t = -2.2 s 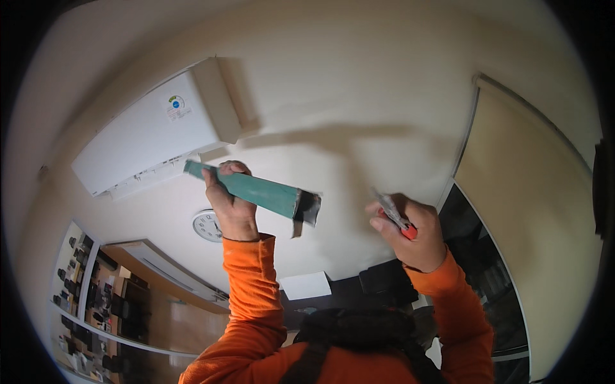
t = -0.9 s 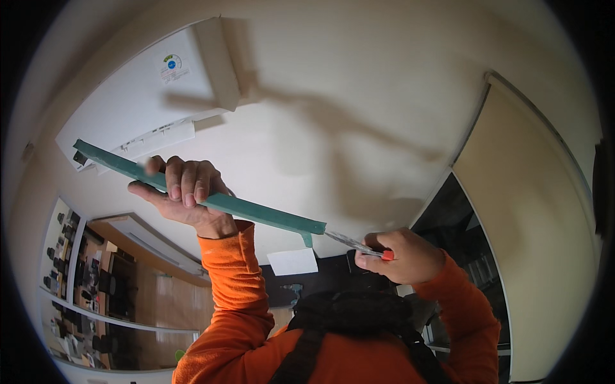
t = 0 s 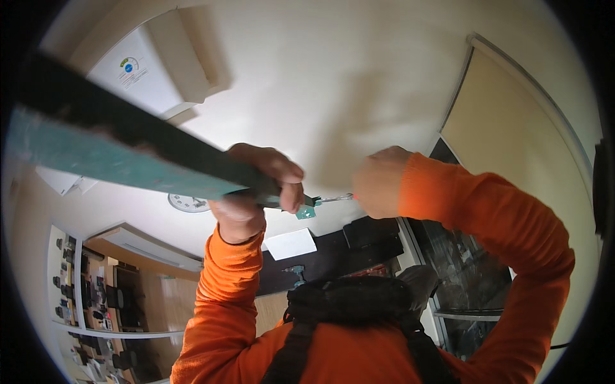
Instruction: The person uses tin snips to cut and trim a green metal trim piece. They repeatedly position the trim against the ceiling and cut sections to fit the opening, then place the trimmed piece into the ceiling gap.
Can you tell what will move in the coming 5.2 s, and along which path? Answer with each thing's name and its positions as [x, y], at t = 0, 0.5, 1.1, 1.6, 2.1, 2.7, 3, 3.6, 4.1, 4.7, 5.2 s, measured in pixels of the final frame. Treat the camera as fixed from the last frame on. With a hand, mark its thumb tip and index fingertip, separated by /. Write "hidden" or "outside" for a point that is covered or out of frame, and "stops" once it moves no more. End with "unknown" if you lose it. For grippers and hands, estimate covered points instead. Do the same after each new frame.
green metal trim piece: [226, 177] [203, 196] [219, 187] [220, 184] [221, 188] [186, 220] [167, 224] [168, 216] [177, 219] [174, 223] [204, 218]
red-handled tin snips: [344, 198] [368, 200] [395, 145] [286, 231] [285, 254] [341, 219] [340, 216] [299, 214] [313, 196] [306, 226] [308, 257]
left hand: [210, 210]/[284, 169] [151, 178]/[170, 170] [189, 152]/[196, 151] [194, 148]/[200, 149] [194, 147]/[201, 147] [139, 194]/[147, 186] [111, 228]/[119, 212] [120, 216]/[141, 209] [117, 217]/[133, 211] [112, 220]/[128, 215] [152, 205]/[164, 205]
right hand: [362, 199]/[373, 199] [360, 203]/[362, 193] [315, 170]/[322, 176] [293, 223]/[293, 218] [298, 232]/[294, 226] [333, 223]/[326, 207] [332, 225]/[325, 206] [295, 218]/[292, 196] [297, 206]/[306, 188] [304, 246]/[323, 247] [313, 271]/[323, 294]

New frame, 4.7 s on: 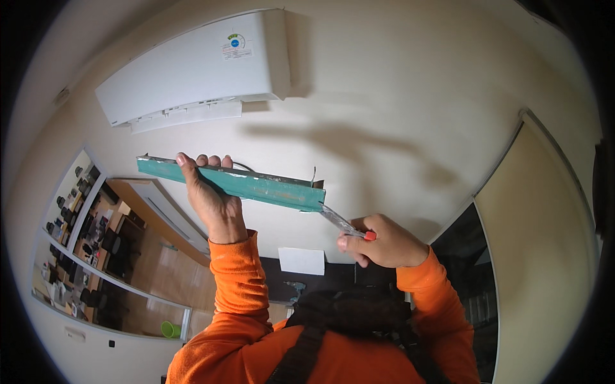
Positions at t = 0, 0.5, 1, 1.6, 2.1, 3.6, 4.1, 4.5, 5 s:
green metal trim piece: [233, 183] [257, 192] [244, 171] [241, 169] [263, 170] [366, 168] [371, 173] [369, 161] [366, 133]
red-handled tin snips: [346, 226] [343, 247] [412, 234] [388, 230] [391, 215] [427, 235] [420, 260] [411, 263] [394, 260]
left hand: [176, 156]/[192, 159] [214, 162]/[226, 166] [202, 153]/[215, 158] [201, 152]/[214, 151] [265, 167]/[275, 164] [340, 165]/[325, 135] [362, 161]/[385, 169] [368, 135]/[371, 148] [352, 105]/[379, 126]
right hand: [340, 241]/[353, 249] [346, 258]/[342, 287] [396, 216]/[381, 240] [350, 228]/[346, 238] [381, 228]/[383, 220] [433, 232]/[417, 223] [410, 262]/[410, 260] [402, 266]/[401, 267] [385, 263]/[387, 260]

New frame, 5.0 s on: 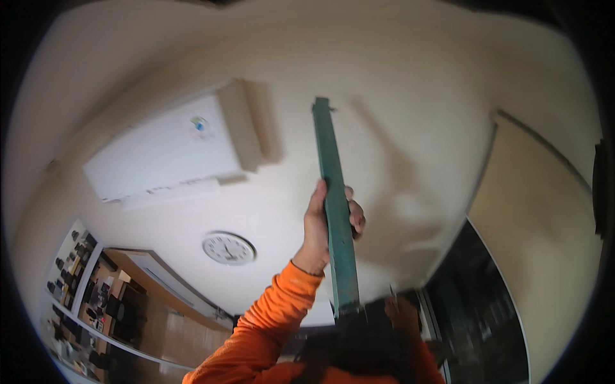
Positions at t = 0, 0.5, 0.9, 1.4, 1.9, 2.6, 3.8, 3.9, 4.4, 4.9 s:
green metal trim piece: [335, 202] [308, 178] [348, 190] [349, 189] [358, 199] [390, 220] [385, 227] [386, 222] [381, 223] [379, 218]
red-handled tin snips: [395, 302] [395, 311] [399, 309] [396, 307] [401, 299] [401, 311] [434, 292] [504, 283] [459, 284] [432, 318]
left hand: [317, 177]/[348, 192] [299, 141]/[326, 167] [349, 158]/[351, 167] [348, 159]/[349, 166] [367, 175]/[362, 180] [404, 246]/[393, 239] [387, 182]/[390, 196] [388, 179]/[391, 194] [383, 181]/[388, 189] [367, 183]/[377, 179]
right hand: [386, 308]/[388, 304] [388, 320]/[389, 323] [392, 317]/[393, 314] [392, 315]/[395, 321] [395, 306]/[400, 313] [410, 317]/[415, 310] [430, 294]/[439, 282] [440, 288]/[452, 275] [440, 287]/[443, 280] [423, 325]/[424, 321]

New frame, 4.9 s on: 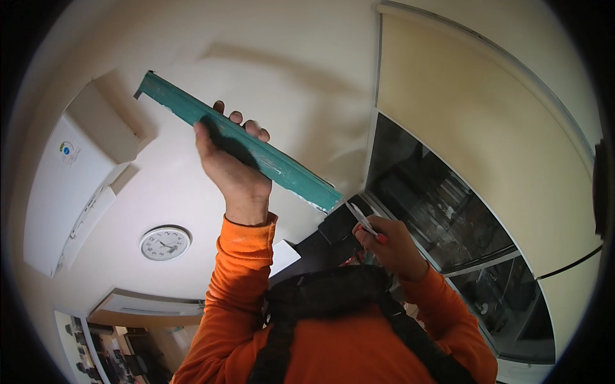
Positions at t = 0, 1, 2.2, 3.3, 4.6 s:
green metal trim piece: [240, 144] [273, 117] [231, 142] [253, 168] [254, 168]
red-handled tin snips: [366, 224] [345, 212] [363, 215] [393, 221] [366, 214]
left hand: [207, 116]/[222, 106] [300, 122]/[269, 100] [215, 158]/[246, 133] [220, 127]/[242, 136] [208, 138]/[223, 142]
right hand: [360, 236]/[360, 230] [346, 229]/[354, 231] [349, 230]/[349, 222] [381, 213]/[384, 212] [366, 222]/[371, 209]

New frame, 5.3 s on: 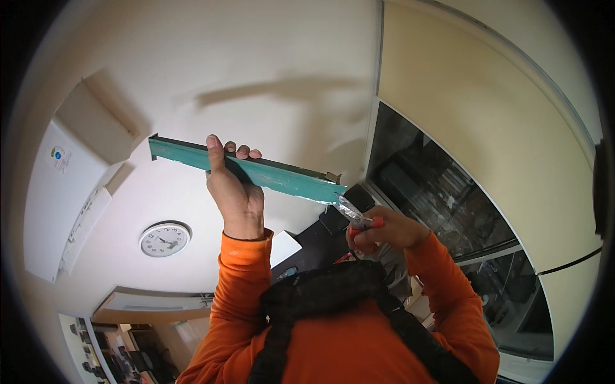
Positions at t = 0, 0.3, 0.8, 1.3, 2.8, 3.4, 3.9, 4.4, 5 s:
green metal trim piece: [247, 171] [266, 177] [241, 168] [244, 155] [234, 158] [178, 109] hidden hidden hidden
red-handled tin snips: [356, 217] [347, 227] [432, 224] [326, 205] [303, 204] [361, 199] hidden hidden hidden
left hand: [207, 138]/[220, 142] [229, 145]/[242, 150] [204, 151]/[216, 153] [212, 142]/[224, 145] [205, 150]/[216, 153] [170, 126]/[161, 106] unknown
right hand: [356, 241]/[356, 246] [357, 255]/[345, 264] [406, 212]/[399, 202] [341, 226]/[336, 231] [305, 221]/[307, 226] [352, 205]/[353, 201] [344, 238]/[346, 240] [338, 242]/[340, 245] [334, 244]/[338, 247]

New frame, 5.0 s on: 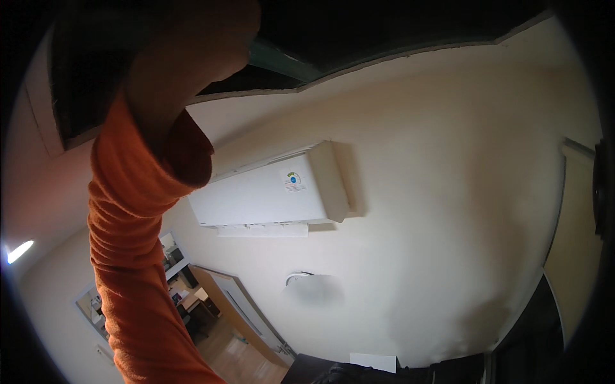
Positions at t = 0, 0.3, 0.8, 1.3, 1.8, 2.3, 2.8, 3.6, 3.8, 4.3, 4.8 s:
green metal trim piece: [211, 38] [204, 50] [202, 43] [200, 45] [190, 44] [202, 53] [207, 65] [193, 58] [195, 66] [194, 67] [184, 72]
left hand: [234, 45]/[231, 34] [240, 52]/[241, 38] [258, 48]/[253, 37] [237, 46]/[233, 43] [224, 49]/[224, 31] [234, 59]/[235, 43] [260, 77]/[251, 66] [259, 71]/[250, 57] [258, 80]/[246, 69] [264, 78]/[249, 70] [259, 83]/[246, 80]

